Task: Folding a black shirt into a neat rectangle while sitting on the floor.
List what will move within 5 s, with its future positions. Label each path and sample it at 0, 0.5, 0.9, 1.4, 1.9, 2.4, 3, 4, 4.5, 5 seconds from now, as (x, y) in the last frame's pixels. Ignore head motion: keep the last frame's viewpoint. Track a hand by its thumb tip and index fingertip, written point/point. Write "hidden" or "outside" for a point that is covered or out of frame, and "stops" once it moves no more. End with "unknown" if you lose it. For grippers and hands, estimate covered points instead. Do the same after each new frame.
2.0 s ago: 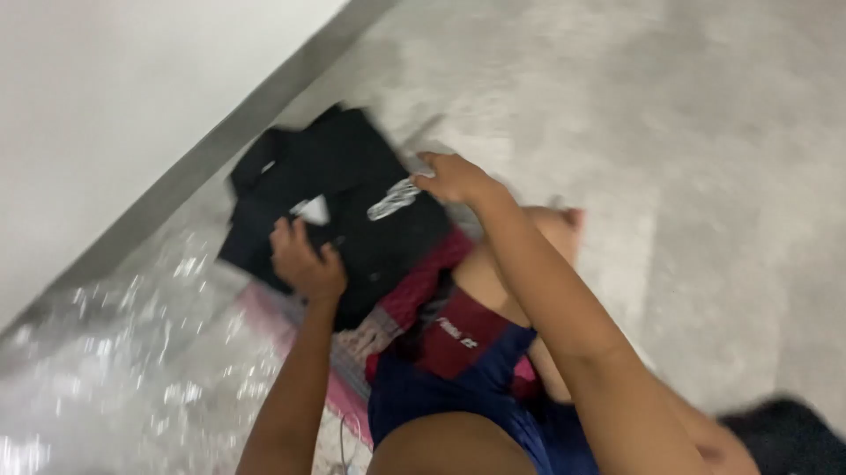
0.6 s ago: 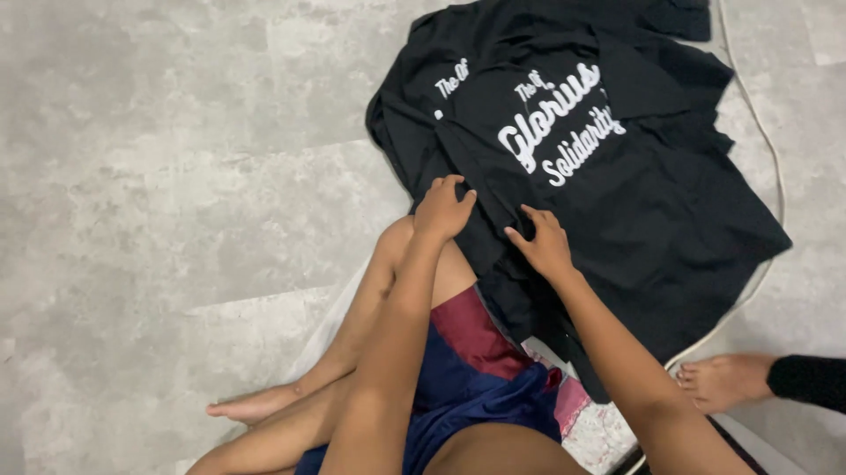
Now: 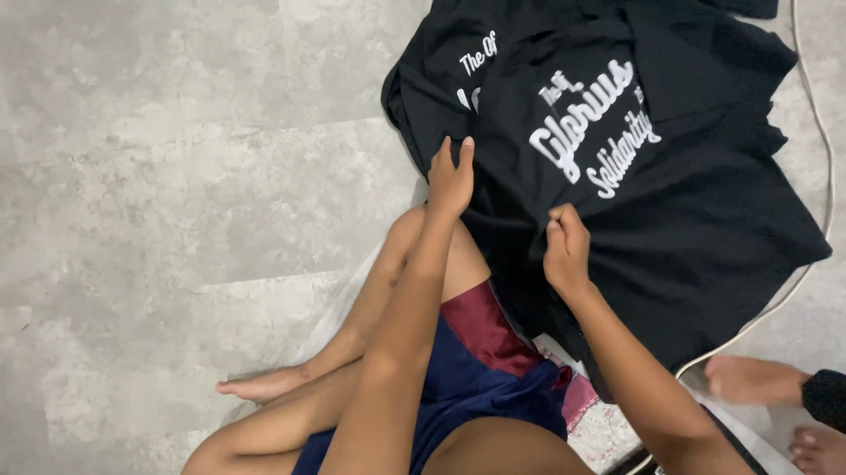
black shirt with white lettering: (641, 205) (625, 220) (626, 215) (601, 218) (500, 217) (158, 284) (195, 299) (186, 285) (191, 277) (213, 270)
left hand: (468, 139)/(448, 142) (468, 152)/(444, 151) (458, 149)/(450, 145) (407, 128)/(408, 114) (245, 200)/(251, 186) (99, 387)/(99, 388) (179, 421)/(178, 432) (193, 347)/(176, 343) (227, 342)/(207, 340) (245, 337)/(232, 334)
right hand: (555, 221)/(550, 227) (610, 252)/(650, 238) (647, 289)/(647, 289) (563, 241)/(571, 250) (497, 220)/(505, 218) (240, 259)/(242, 248) (321, 243)/(326, 199) (306, 273)/(291, 252) (323, 271)/(317, 238) (319, 274)/(348, 241)

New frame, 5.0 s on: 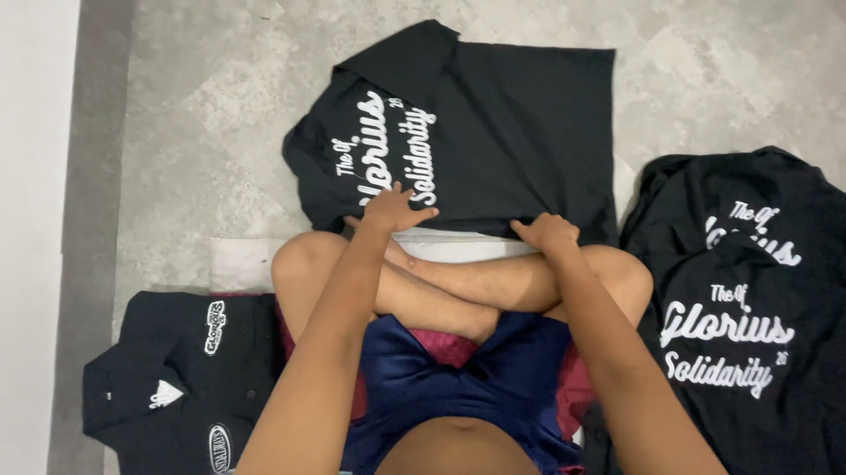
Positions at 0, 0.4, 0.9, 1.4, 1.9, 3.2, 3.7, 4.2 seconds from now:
black shirt with white lettering: (463, 142) (464, 136) (458, 129) (456, 117) (460, 126) stops
left hand: (442, 206)/(409, 191) (414, 155)/(396, 131) (416, 158)/(395, 129) (415, 144)/(395, 121) (417, 151)/(395, 127) (411, 150)/(391, 124) (385, 131)/(364, 112) (349, 170)/(326, 170)
right hand: (511, 223)/(543, 224) (509, 208)/(517, 182) (420, 114)/(406, 94) (390, 1)/outside (439, 51)/(449, 22) (552, 94)/(576, 61) (512, 214)/(521, 182) (513, 218)/(519, 193)

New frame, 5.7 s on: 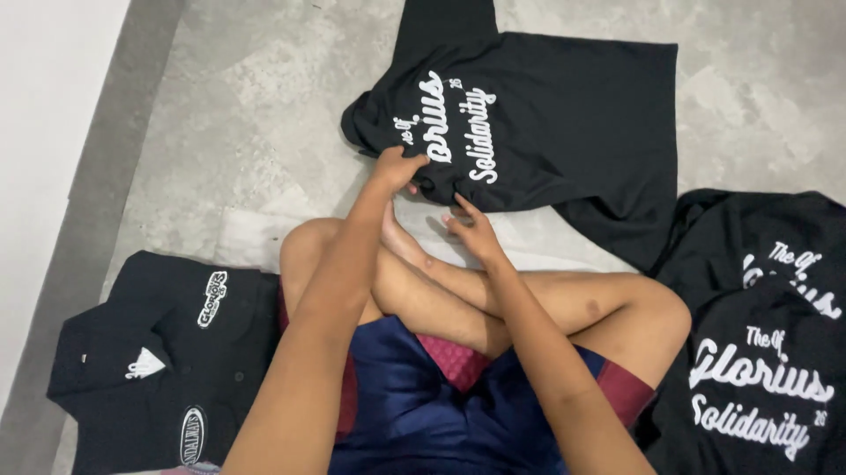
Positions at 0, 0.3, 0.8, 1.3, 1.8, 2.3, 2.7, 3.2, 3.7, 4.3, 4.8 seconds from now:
black shirt with white lettering: (522, 125) (521, 125) (524, 135) (523, 154) (542, 162) (530, 140) (520, 128) (525, 121) (526, 120) (526, 113) (518, 115)
left hand: (429, 157)/(405, 149) (434, 173)/(406, 159) (450, 193)/(415, 166) (430, 178)/(397, 147) (437, 225)/(411, 200) (401, 213)/(370, 206) (419, 165)/(390, 153) (405, 136)/(380, 152) (404, 147)/(402, 159) (451, 207)/(424, 171) (457, 144)/(429, 165)
right hand: (441, 218)/(453, 195) (443, 218)/(467, 182) (430, 202)/(434, 211) (435, 216)/(438, 190) (510, 186)/(509, 168) (481, 217)/(483, 211) (442, 218)/(449, 198) (456, 192)/(458, 186) (477, 178)/(473, 166) (494, 165)/(485, 160) (460, 190)/(471, 177)

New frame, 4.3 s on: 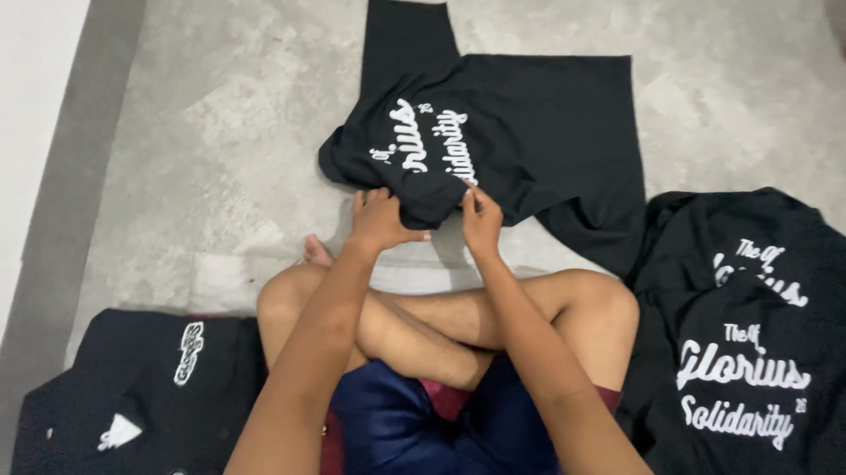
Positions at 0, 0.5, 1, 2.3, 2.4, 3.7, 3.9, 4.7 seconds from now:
black shirt with white lettering: (496, 139) (488, 141) (489, 135) (490, 156) (493, 151) (461, 161) (459, 147) (456, 121)
left hand: (429, 237)/(399, 201) (430, 176)/(404, 195) (408, 167)/(388, 174) (367, 182)/(343, 185) (357, 176)/(336, 173) (378, 192)/(353, 163) (391, 184)/(355, 144) (395, 171)/(356, 125)
right hand: (468, 191)/(459, 186) (437, 216)/(447, 202) (427, 214)/(438, 213) (449, 270)/(449, 275) (455, 272)/(456, 281) (523, 217)/(553, 195) (517, 195)/(554, 169) (519, 196)/(567, 174)

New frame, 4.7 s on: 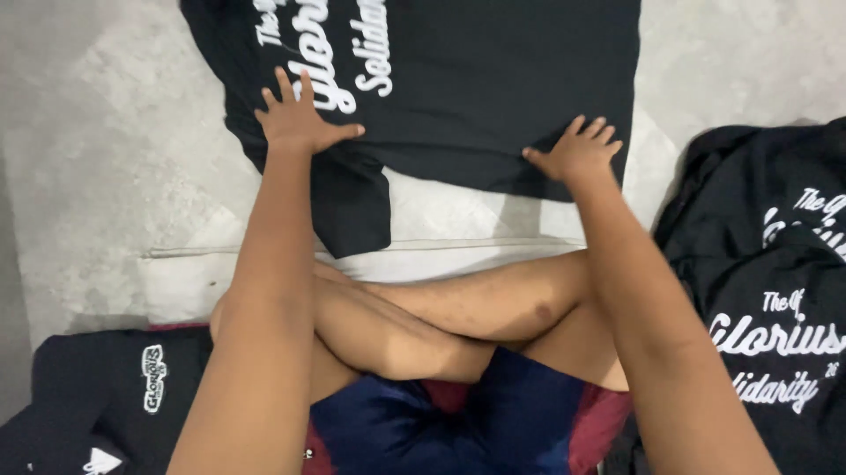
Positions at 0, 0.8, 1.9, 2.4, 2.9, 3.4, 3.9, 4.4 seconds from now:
black shirt with white lettering: (436, 53) (428, 36) (430, 53) (427, 49) (430, 50) (448, 64) (442, 63) (439, 64)
left hand: (361, 133)/(301, 70) (293, 161)/(289, 173) (285, 152)/(264, 163) (288, 201)/(253, 206) (271, 192)/(235, 199) (290, 218)/(265, 226) (280, 180)/(275, 199) (289, 191)/(298, 201)
right hand: (523, 151)/(586, 115) (498, 207)/(502, 184) (353, 198)/(371, 192) (466, 215)/(473, 199) (578, 191)/(594, 161) (579, 199)/(605, 182) (327, 290)/(352, 237) (353, 232)/(383, 216)

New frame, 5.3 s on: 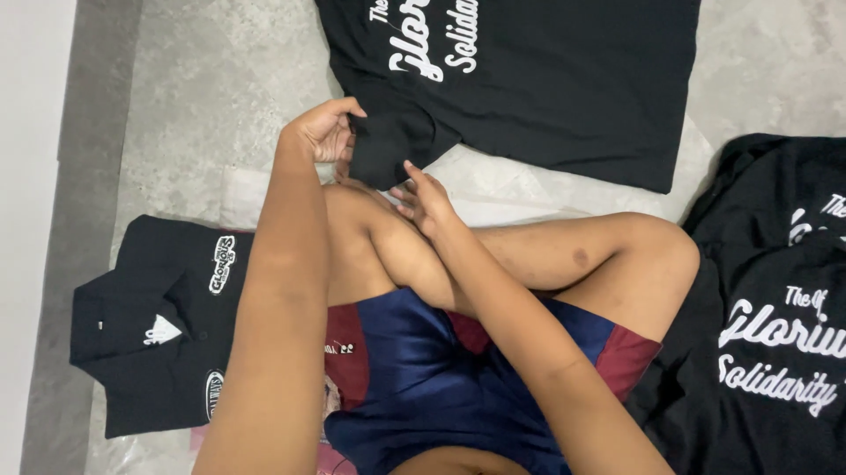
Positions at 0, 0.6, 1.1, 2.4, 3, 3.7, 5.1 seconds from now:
black shirt with white lettering: (516, 50) (515, 30) (519, 25) (508, 40) (514, 44) (512, 51) (506, 56)
left hand: (363, 117)/(373, 126) (362, 107)/(343, 117) (361, 94)/(337, 96) (395, 144)/(367, 87) (403, 143)/(393, 90) (407, 160)/(396, 99) (406, 99)/(388, 98)
right hand: (404, 161)/(421, 176) (443, 163)/(443, 169) (438, 186)/(447, 197) (539, 175)/(584, 159) (551, 173)/(561, 131) (581, 197)/(614, 140) (440, 149)/(455, 151)

